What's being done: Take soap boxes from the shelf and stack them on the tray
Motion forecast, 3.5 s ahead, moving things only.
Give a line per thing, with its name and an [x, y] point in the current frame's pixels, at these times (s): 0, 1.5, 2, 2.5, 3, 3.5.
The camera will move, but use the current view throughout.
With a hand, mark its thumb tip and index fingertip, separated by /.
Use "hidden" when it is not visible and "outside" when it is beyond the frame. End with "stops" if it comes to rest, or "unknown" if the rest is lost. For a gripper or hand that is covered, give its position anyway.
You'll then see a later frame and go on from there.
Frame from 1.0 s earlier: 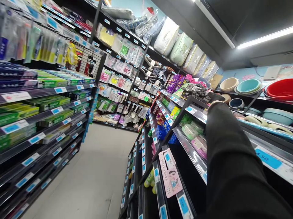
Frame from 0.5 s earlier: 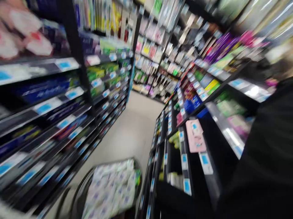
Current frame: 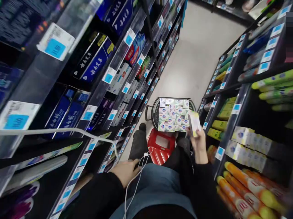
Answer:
white and yellow soap box: [194, 123] [170, 121] [169, 123] [171, 121] stops
white and yellow soap box: [243, 135] [243, 135] [243, 135] [243, 135] [238, 130] [199, 146]
left hand: [141, 166]/[140, 162] [143, 128]/[134, 125] [144, 128]/[135, 124] stops
right hand: [200, 129]/[197, 123] [172, 118]/[174, 113] [172, 119]/[175, 114] [219, 138]/[224, 137] [230, 133]/[237, 133] [192, 142]/[188, 142]

